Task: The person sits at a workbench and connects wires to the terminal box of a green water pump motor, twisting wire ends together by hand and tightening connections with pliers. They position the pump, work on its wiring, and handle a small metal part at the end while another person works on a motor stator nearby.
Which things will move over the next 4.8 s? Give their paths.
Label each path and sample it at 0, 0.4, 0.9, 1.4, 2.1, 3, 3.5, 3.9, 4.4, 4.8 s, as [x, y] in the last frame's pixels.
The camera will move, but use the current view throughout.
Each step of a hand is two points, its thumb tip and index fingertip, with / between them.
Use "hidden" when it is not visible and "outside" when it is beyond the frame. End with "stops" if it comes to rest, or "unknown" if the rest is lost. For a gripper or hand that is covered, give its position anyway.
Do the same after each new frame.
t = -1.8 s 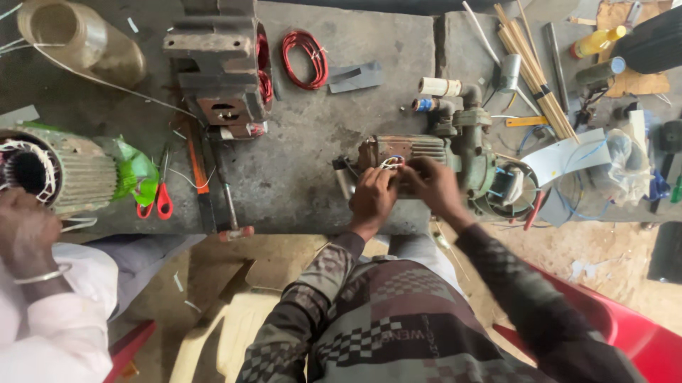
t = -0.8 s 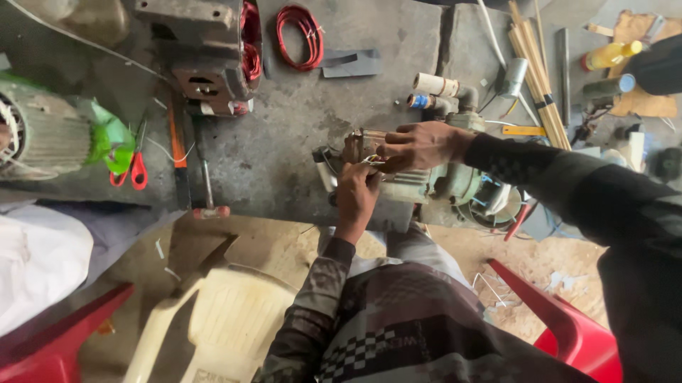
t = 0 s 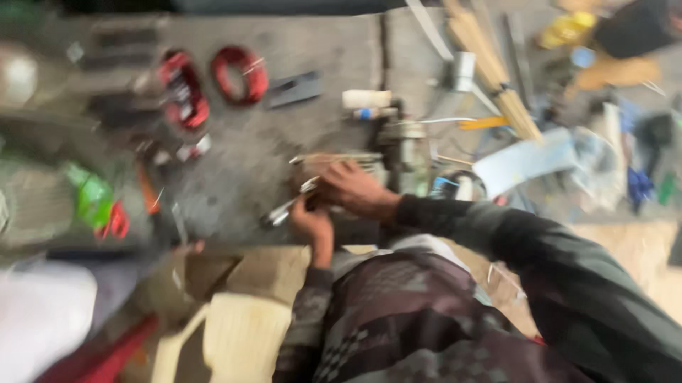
bundle of white and coloured motor wires: [309, 185] [290, 186] [288, 190] [284, 196] [291, 193] [303, 189] [297, 190] [301, 192] [310, 190] [312, 191]
silver cylindrical capacitor: [280, 214] [259, 223] hidden hidden hidden hidden hidden hidden hidden hidden
left hand: [321, 193]/[310, 188] [295, 196]/[292, 195] [293, 199]/[289, 199] [290, 203]/[284, 206] [298, 202]/[292, 205] [310, 196]/[306, 199] [305, 198]/[301, 201] [308, 200]/[303, 203] [318, 199]/[313, 203] [321, 199]/[315, 202]
right hand: [332, 201]/[313, 187] [310, 208]/[300, 187] [343, 229]/[343, 211] [434, 252]/[438, 247] [430, 207]/[435, 200] [437, 205]/[442, 200] [450, 213]/[452, 208] [463, 210]/[466, 203] [452, 205]/[454, 200] [447, 203]/[452, 195]

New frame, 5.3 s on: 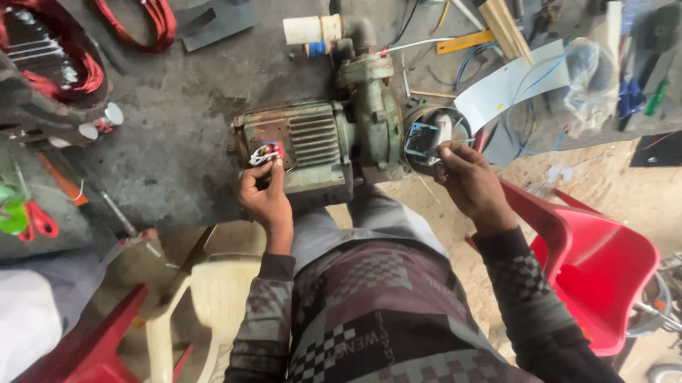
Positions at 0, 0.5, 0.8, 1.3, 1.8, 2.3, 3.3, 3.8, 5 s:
bundle of white and coloured motor wires: [265, 154] [279, 148] [290, 148] [299, 148] [297, 146] [294, 143] [281, 144] [269, 149] [280, 146]
left hand: [277, 161]/[273, 165] [290, 156]/[283, 159] [304, 155]/[296, 159] [311, 156]/[304, 160] [311, 160]/[304, 154] [310, 157]/[303, 149] [289, 153]/[282, 156] [278, 157]/[270, 162] [289, 154]/[282, 158]
right hand: [449, 152]/[444, 150] [390, 182]/[387, 180] [366, 197]/[364, 193] [321, 156]/[321, 150] [319, 150]/[318, 142] [312, 152]/[308, 140] [332, 193]/[326, 180] [439, 153]/[443, 147] [421, 147]/[432, 133]

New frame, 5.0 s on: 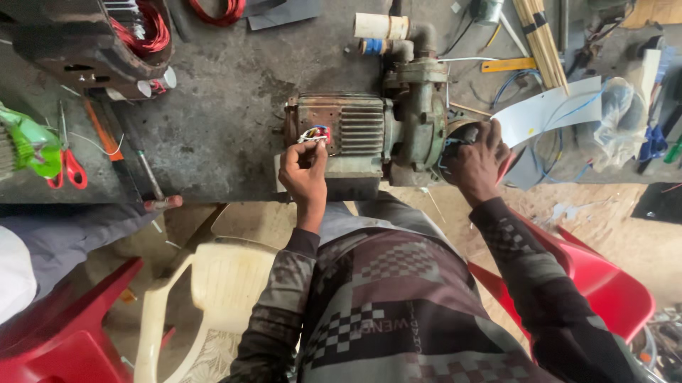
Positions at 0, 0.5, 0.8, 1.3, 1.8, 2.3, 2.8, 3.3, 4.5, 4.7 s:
bundle of white and coloured motor wires: [314, 135] [312, 132] [316, 132] [323, 127] [327, 126] [332, 126] [337, 123] [340, 125] [332, 125] [331, 125]
left hand: [322, 144]/[314, 147] [319, 141]/[311, 144] [322, 139]/[314, 143] [331, 135]/[321, 137] [336, 131]/[326, 135] [340, 133]/[331, 138] [342, 136]/[336, 131] [344, 136]/[343, 129] [335, 137]/[333, 130] [333, 137]/[332, 130]
right hand: [446, 160]/[458, 148] [447, 156]/[455, 142] [457, 143]/[458, 137] [343, 141]/[346, 140] [341, 147]/[342, 138] [354, 141]/[349, 134] [350, 125]/[347, 120] [350, 132]/[352, 124] [341, 134]/[346, 129] [340, 137]/[344, 128]

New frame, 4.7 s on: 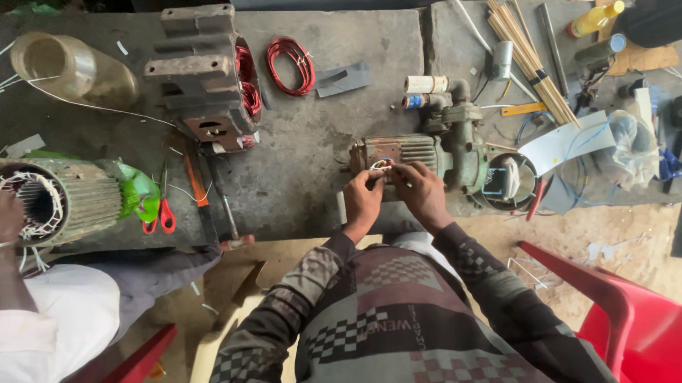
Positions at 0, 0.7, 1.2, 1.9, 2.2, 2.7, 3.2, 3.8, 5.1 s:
right hand: [392, 174]/[395, 166] [389, 174]/[392, 165] [386, 191]/[418, 154] [386, 187]/[414, 154] [387, 185]/[408, 158] [386, 184]/[405, 158] [384, 186]/[406, 150] [388, 184]/[403, 156] [389, 178]/[395, 162]

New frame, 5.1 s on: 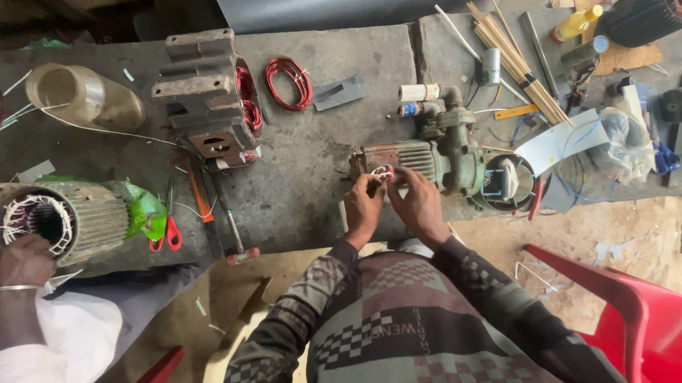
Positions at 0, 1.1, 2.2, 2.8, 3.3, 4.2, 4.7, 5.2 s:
red-handled pliers: [536, 196] [536, 196] [536, 196] [538, 186] [545, 208] [466, 171] [413, 162] [394, 163]
left hand: [385, 184]/[378, 183] [372, 183]/[366, 178] [363, 183]/[355, 181] [325, 247]/[319, 241] [315, 288]/[316, 300] [362, 265]/[365, 255] [407, 255]/[401, 249] [405, 197]/[398, 189]
right hand: [390, 185]/[395, 169] [370, 177]/[384, 170] [545, 164]/[551, 170] [486, 209]/[505, 193] [536, 211]/[528, 212] [487, 199]/[488, 193] [468, 180]/[434, 164] [455, 181]/[427, 162]

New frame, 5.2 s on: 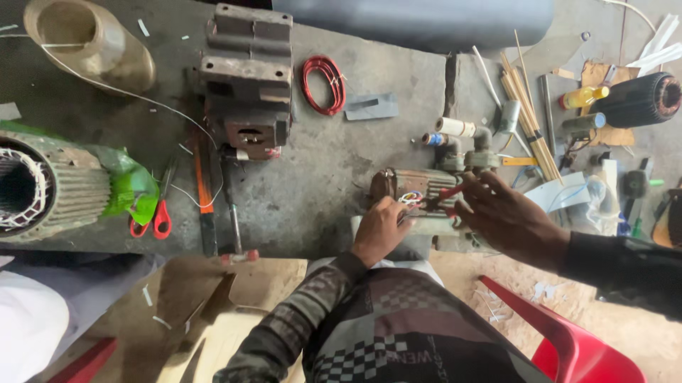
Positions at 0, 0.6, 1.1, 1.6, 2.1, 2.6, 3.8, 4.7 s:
red-handled pliers: [445, 199] [456, 206] [444, 201] [453, 207] [446, 204] [440, 210] [442, 204] [436, 210]
left hand: [413, 223]/[406, 213] [413, 212]/[406, 210] stops
right hand: [476, 221]/[452, 197] [484, 223]/[463, 209] [471, 227]/[447, 201] [471, 229]/[452, 207] [477, 230]/[449, 203] [462, 227]/[455, 216] [465, 230]/[453, 202] [460, 231]/[454, 221]

